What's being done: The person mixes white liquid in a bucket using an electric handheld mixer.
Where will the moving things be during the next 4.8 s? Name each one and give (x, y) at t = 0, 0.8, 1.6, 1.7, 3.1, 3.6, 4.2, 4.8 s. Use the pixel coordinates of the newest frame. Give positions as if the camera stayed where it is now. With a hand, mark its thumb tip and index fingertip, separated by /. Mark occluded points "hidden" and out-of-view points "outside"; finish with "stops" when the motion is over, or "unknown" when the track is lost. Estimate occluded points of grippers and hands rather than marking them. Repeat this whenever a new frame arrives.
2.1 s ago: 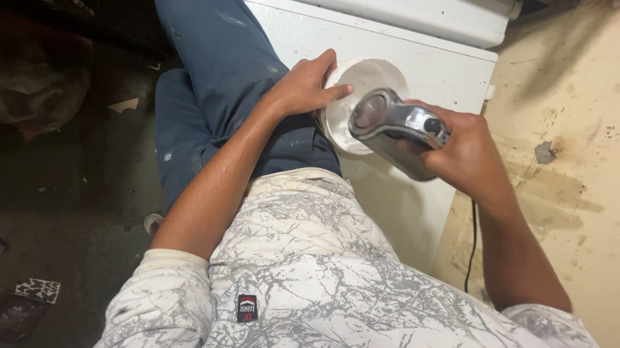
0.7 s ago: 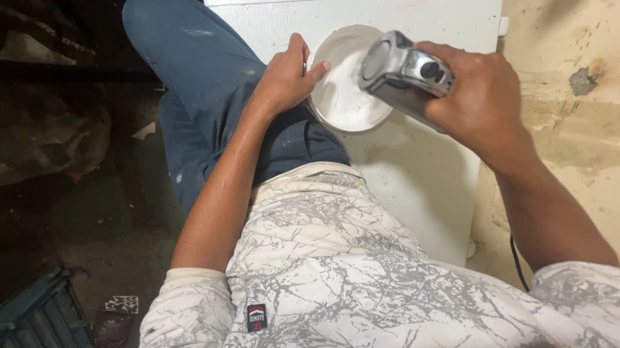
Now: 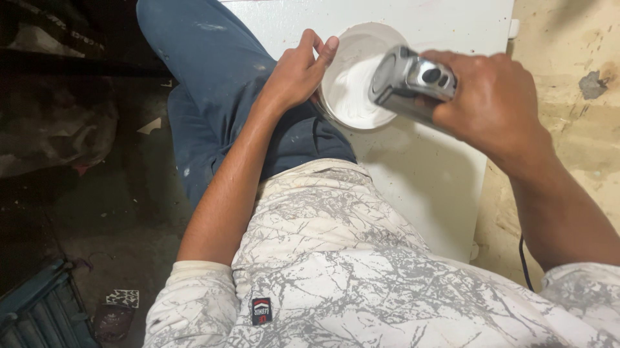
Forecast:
silver electric hand mixer: (415, 83) (414, 84) (407, 71) (405, 59) (398, 60) (399, 70) (403, 66) (416, 88)
left hand: (335, 42)/(320, 57) (336, 42)/(321, 59) (335, 43)/(323, 59) (335, 44)/(324, 60) (337, 45)/(326, 60) (336, 45)/(325, 62) (336, 47)/(326, 62) (344, 63)/(321, 58)
right hand: (417, 98)/(421, 59) (420, 97)/(421, 56) (415, 82)/(414, 43) (408, 78)/(418, 35) (403, 77)/(407, 34) (398, 89)/(411, 47) (406, 81)/(410, 39) (429, 107)/(425, 68)

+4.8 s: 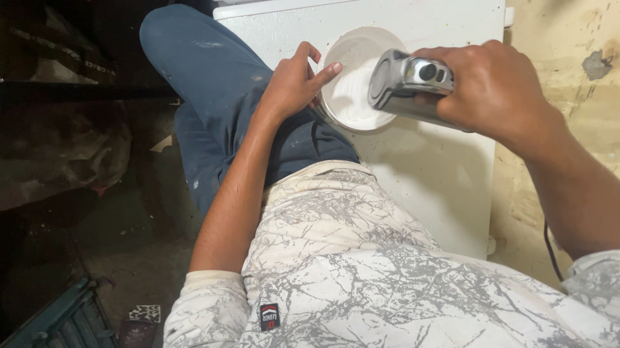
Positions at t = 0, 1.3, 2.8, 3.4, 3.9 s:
small white plastic bucket: (362, 80) (349, 57) (361, 61) stops
left hand: (340, 66)/(317, 63) (321, 39)/(297, 51) (311, 38)/(300, 49) (329, 62)/(322, 11) (279, 85)/(321, 57)
right hand: (426, 101)/(419, 63) (417, 95)/(414, 52) (423, 99)/(431, 58) (423, 100)/(434, 57) (418, 98)/(427, 55)

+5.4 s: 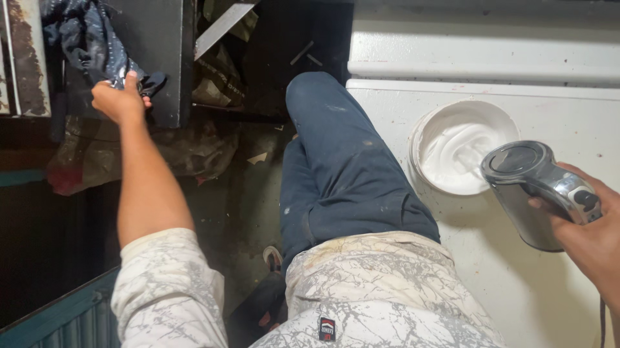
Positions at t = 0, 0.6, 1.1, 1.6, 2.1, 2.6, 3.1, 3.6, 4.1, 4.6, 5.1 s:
silver electric hand mixer: (539, 189) (516, 193) (503, 174) (511, 174) (516, 176) (535, 181) (544, 181) (499, 177) (518, 155) (536, 179) (517, 161)
small white plastic bucket: (463, 147) (463, 147) (463, 147) (463, 147) (463, 147) (463, 147) (474, 151) (471, 151) (475, 149) stops
dark blue cloth rag: (97, 46) (114, 44) (163, 73) (172, 82) (203, 103) hidden hidden hidden hidden hidden hidden
left hand: (138, 74)/(117, 75) (138, 65)/(131, 79) (159, 71)/(153, 80) (164, 86)/(155, 88) (293, 106)/(285, 103) (458, 117)/(426, 99) (459, 137)/(426, 136) stops
right hand: (531, 203)/(548, 169) (527, 209)/(529, 169) (535, 209)/(518, 157) (518, 200)/(526, 157) (522, 199)/(532, 159) (534, 194)/(548, 157) (550, 193)/(549, 161) (508, 199)/(509, 158) (523, 174)/(536, 133) (536, 191)/(548, 153) (520, 180)/(530, 139)

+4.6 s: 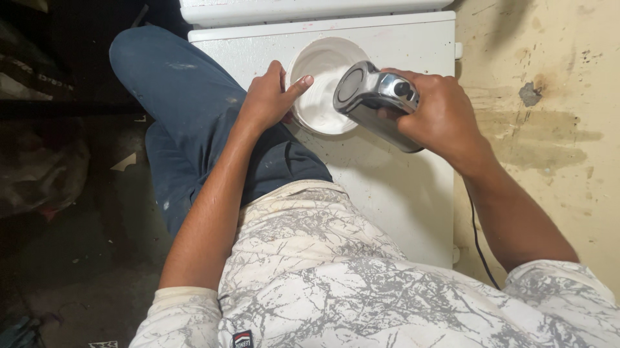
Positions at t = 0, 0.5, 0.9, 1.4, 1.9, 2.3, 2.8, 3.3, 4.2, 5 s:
silver electric hand mixer: (378, 101) (359, 88) (359, 87) (358, 88) (359, 84) (357, 87) (350, 98) (348, 105) (365, 97) (367, 120)
small white plastic bucket: (328, 87) (331, 88) (330, 86) (329, 89) (332, 86) (333, 84) (331, 80) (331, 79) (331, 81) (334, 104)
left hand: (311, 77)/(285, 88) (314, 78)/(288, 88) (313, 77)/(287, 87) (313, 79)/(289, 89) (314, 78)/(290, 89) (318, 78)/(292, 88) (309, 80)/(290, 86) (310, 75)/(288, 84) (310, 72)/(287, 83) (318, 90)/(292, 93)
right hand: (381, 113)/(380, 73) (366, 106)/(364, 63) (365, 108)/(363, 64) (363, 106)/(360, 64) (366, 105)/(362, 62) (366, 106)/(364, 63) (372, 113)/(356, 70) (374, 122)/(356, 81) (376, 116)/(369, 73) (374, 138)/(364, 100)

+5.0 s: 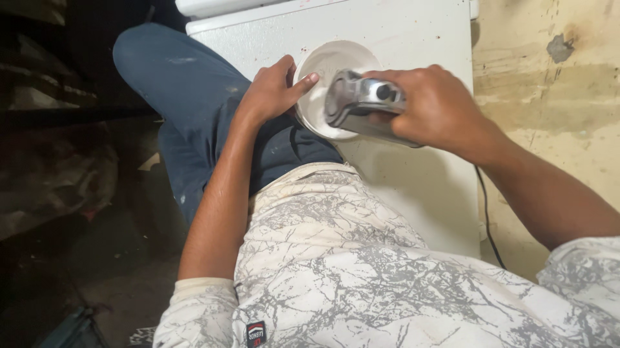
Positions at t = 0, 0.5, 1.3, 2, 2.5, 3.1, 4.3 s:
silver electric hand mixer: (366, 103) (354, 85) (359, 93) (362, 83) (361, 74) (368, 71) (371, 74)
left hand: (317, 77)/(292, 83) (316, 76)/(290, 81) (316, 79)/(291, 81) (316, 78)/(291, 81) (316, 78)/(292, 82) (315, 79)/(292, 83) (319, 68)/(299, 36)
right hand: (374, 122)/(362, 83) (366, 103)/(355, 59) (370, 106)/(353, 68) (378, 97)/(363, 56) (376, 91)/(367, 50) (377, 82)/(374, 44) (386, 102)/(378, 44)

